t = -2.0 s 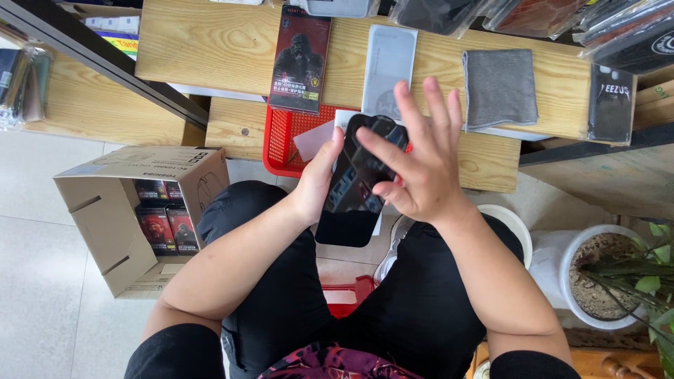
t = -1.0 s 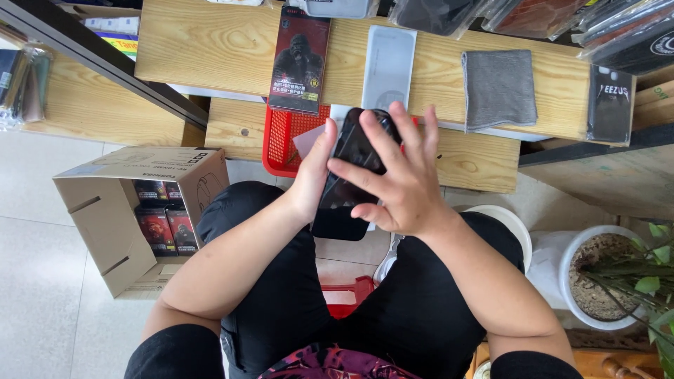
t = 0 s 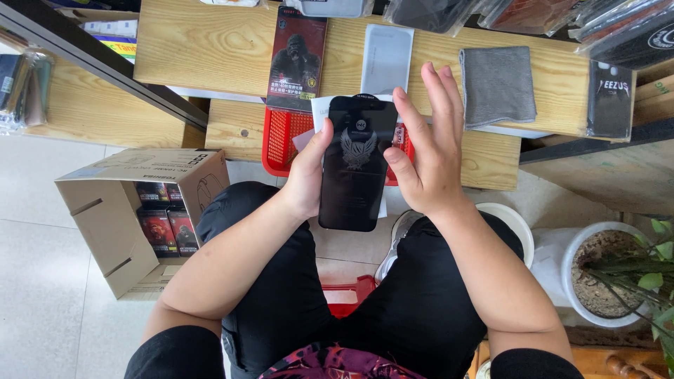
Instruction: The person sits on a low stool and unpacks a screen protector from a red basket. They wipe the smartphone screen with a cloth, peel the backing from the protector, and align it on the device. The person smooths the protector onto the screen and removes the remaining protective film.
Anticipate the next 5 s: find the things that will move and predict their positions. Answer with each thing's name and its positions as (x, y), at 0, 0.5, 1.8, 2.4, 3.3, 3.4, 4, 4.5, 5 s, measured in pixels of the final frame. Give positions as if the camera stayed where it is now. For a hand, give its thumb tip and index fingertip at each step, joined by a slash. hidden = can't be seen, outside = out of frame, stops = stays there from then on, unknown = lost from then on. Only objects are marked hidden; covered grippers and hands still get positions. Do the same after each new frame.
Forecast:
black glass screen protector: (356, 163) (338, 145) (316, 130) (315, 131) (314, 130) (315, 131) (338, 143) (367, 169) (373, 160)
white paper sleeve: (320, 109) (291, 97) (318, 180) (320, 190) (322, 189) (318, 190) (326, 174) (351, 180) (362, 147)
left hand: (329, 121)/(376, 121) (297, 94)/(360, 96) (255, 97)/(283, 68) (252, 93)/(288, 72) (253, 90)/(288, 72) (257, 91)/(289, 71) (323, 118)/(324, 75) (368, 161)/(381, 105) (395, 173)/(373, 97)
right hand: (391, 150)/(397, 91) (372, 185)/(366, 115) (359, 236)/(330, 186) (364, 232)/(334, 181) (362, 232)/(336, 178) (360, 235)/(332, 183) (362, 226)/(331, 181) (390, 189)/(366, 142) (376, 161)/(389, 99)

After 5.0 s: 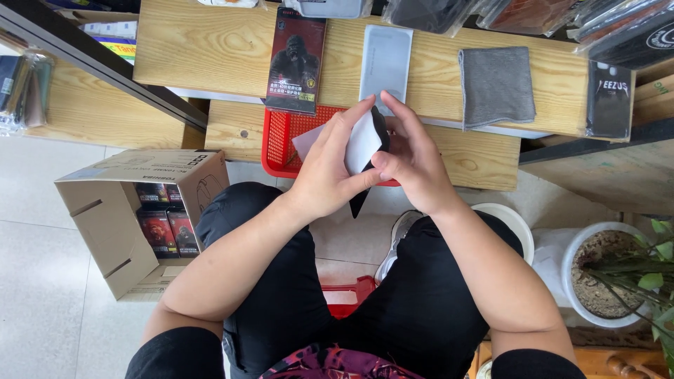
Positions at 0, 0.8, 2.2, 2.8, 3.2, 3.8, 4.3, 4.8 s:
black glass screen protector: (371, 158) (441, 126) (451, 116) (446, 116) (448, 114) (426, 120) (380, 128) (386, 124)
white paper sleeve: (360, 145) (355, 127) (363, 142) (362, 143) (365, 139) (368, 140) (354, 147) (364, 185)
left hand: (393, 171)/(371, 95) (357, 129)/(346, 146) (364, 140)/(372, 130) (362, 141)/(372, 130) (367, 142)/(372, 134) (368, 144)/(375, 136) (370, 143)/(375, 140) (377, 144)/(382, 143)
right hand: (374, 159)/(388, 97) (517, 108)/(496, 62) (534, 95)/(499, 83) (525, 96)/(498, 84) (503, 100)/(506, 82) (462, 105)/(473, 86) (377, 134)/(397, 106) (422, 116)/(407, 100)

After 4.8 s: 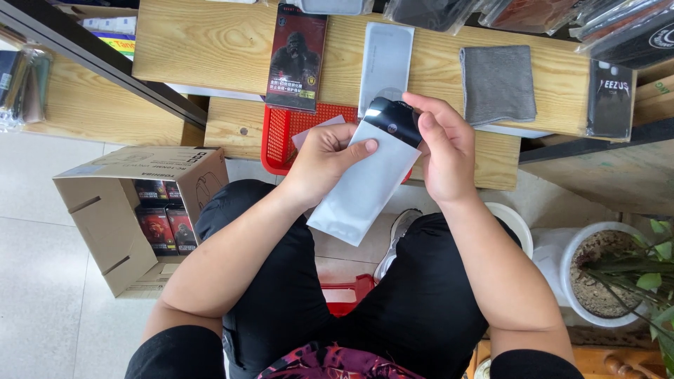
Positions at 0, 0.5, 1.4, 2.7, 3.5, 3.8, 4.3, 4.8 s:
black glass screen protector: (388, 122) (389, 130) (454, 135) (397, 74) (383, 93) stops
white paper sleeve: (364, 183) (364, 185) (370, 215) (355, 148) (340, 154) (344, 168) (362, 192) (368, 212)
left hand: (378, 141)/(383, 141) (382, 144)/(386, 143) (387, 179)/(392, 178) (350, 121)/(354, 119) (357, 125)/(345, 124) (359, 148)/(348, 140) (346, 217)/(340, 196) (330, 226)/(326, 215)
right hand: (424, 114)/(408, 97) (419, 114)/(407, 109) (541, 78)/(493, 75) (454, 47)/(444, 46) (368, 129)/(367, 120) (365, 155)/(369, 135) (404, 174)/(407, 165) (428, 223)/(437, 215)

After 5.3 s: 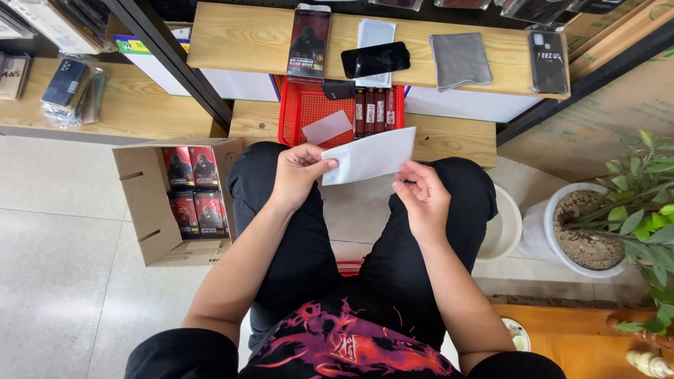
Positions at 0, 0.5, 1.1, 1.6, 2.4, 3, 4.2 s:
white paper sleeve: (368, 156) (366, 172) (370, 175) (368, 174) (357, 180) (359, 186) (363, 197)
left hand: (340, 162)/(333, 156) (338, 174)/(327, 167) (339, 177)/(329, 170) (336, 171)/(340, 164) (337, 173)/(339, 166) (336, 171)/(339, 167) (346, 188)/(346, 178)
right hand: (394, 183)/(406, 163) (401, 180)/(412, 168) (408, 179)/(422, 168) (409, 175)/(414, 175) (398, 179)/(403, 169) (403, 190)/(401, 183) (367, 195)/(365, 178)

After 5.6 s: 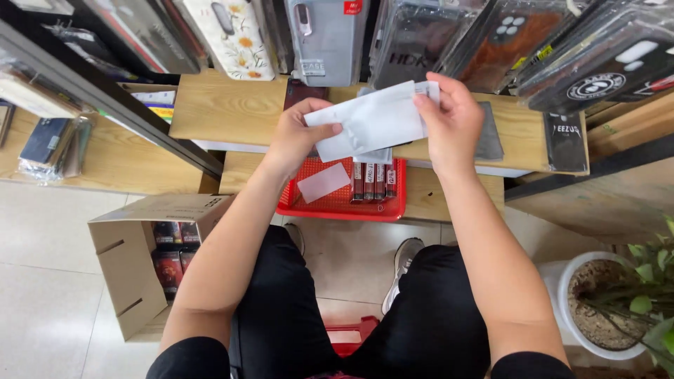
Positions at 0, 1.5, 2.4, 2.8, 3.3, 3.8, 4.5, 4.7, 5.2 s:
black glass screen protector: hidden (374, 106) (372, 110) (375, 96) (383, 82) (394, 80) (441, 97) (444, 96) (434, 101)
white paper sleeve: (371, 120) (327, 151) (313, 157) (311, 152) (313, 152) (312, 157) (321, 169) (332, 182) (340, 195)
white paper sleeve with Wekome logo: (419, 105) (330, 111) (320, 114) (320, 109) (321, 105) (323, 108) (341, 134) (358, 155) (367, 173)
left hand: (341, 128)/(334, 112) (333, 108)/(334, 104) (323, 111)/(327, 110) (321, 106)/(326, 105) (322, 102)/(328, 100) (326, 106)/(332, 104) (349, 129)/(352, 128) (364, 151)/(366, 150) (376, 173)/(374, 173)
right hand: (416, 98)/(427, 77) (381, 123)/(375, 81) (393, 132)/(386, 76) (395, 121)/(402, 58) (402, 103)/(418, 53) (425, 92)/(441, 42) (481, 59)/(459, 27) (485, 51)/(449, 34) (468, 56)/(431, 41)

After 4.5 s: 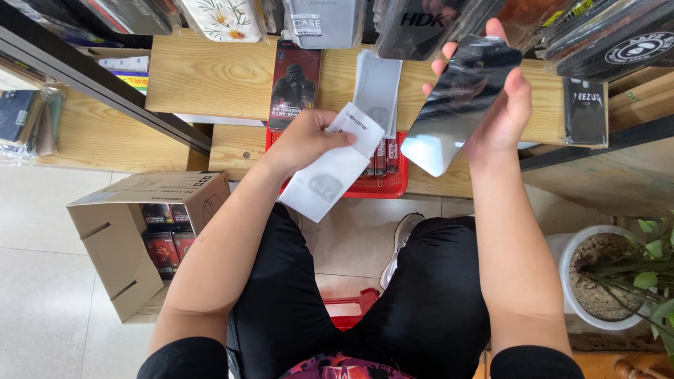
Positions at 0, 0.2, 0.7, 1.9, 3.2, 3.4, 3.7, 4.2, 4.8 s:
black glass screen protector: (461, 105) (467, 107) (454, 112) (434, 112) (363, 165) (377, 158) (364, 166) (345, 145) (357, 156)
white paper sleeve: (322, 181) (335, 197) (343, 213) (382, 234) (357, 190) (374, 180) (364, 172) (344, 147) (356, 159)
white paper sleeve with Wekome logo: (345, 145) (364, 171) (374, 193) (395, 206) (364, 161) (379, 149) (365, 164) (346, 143) (359, 153)
left hand: (355, 138)/(357, 136) (371, 163)/(373, 162) (383, 189)/(381, 188) (401, 188)/(412, 182) (372, 137)/(375, 134) (379, 162)/(377, 149) (373, 147)/(369, 140) (330, 99)/(338, 109) (343, 114)/(345, 135)
right hand: (516, 69)/(489, 25) (524, 62)/(479, 34) (503, 67)/(457, 42) (485, 72)/(448, 40) (376, 132)/(380, 106) (391, 118)/(397, 98) (382, 126)/(379, 122) (335, 196)/(336, 203) (344, 143)/(340, 154)

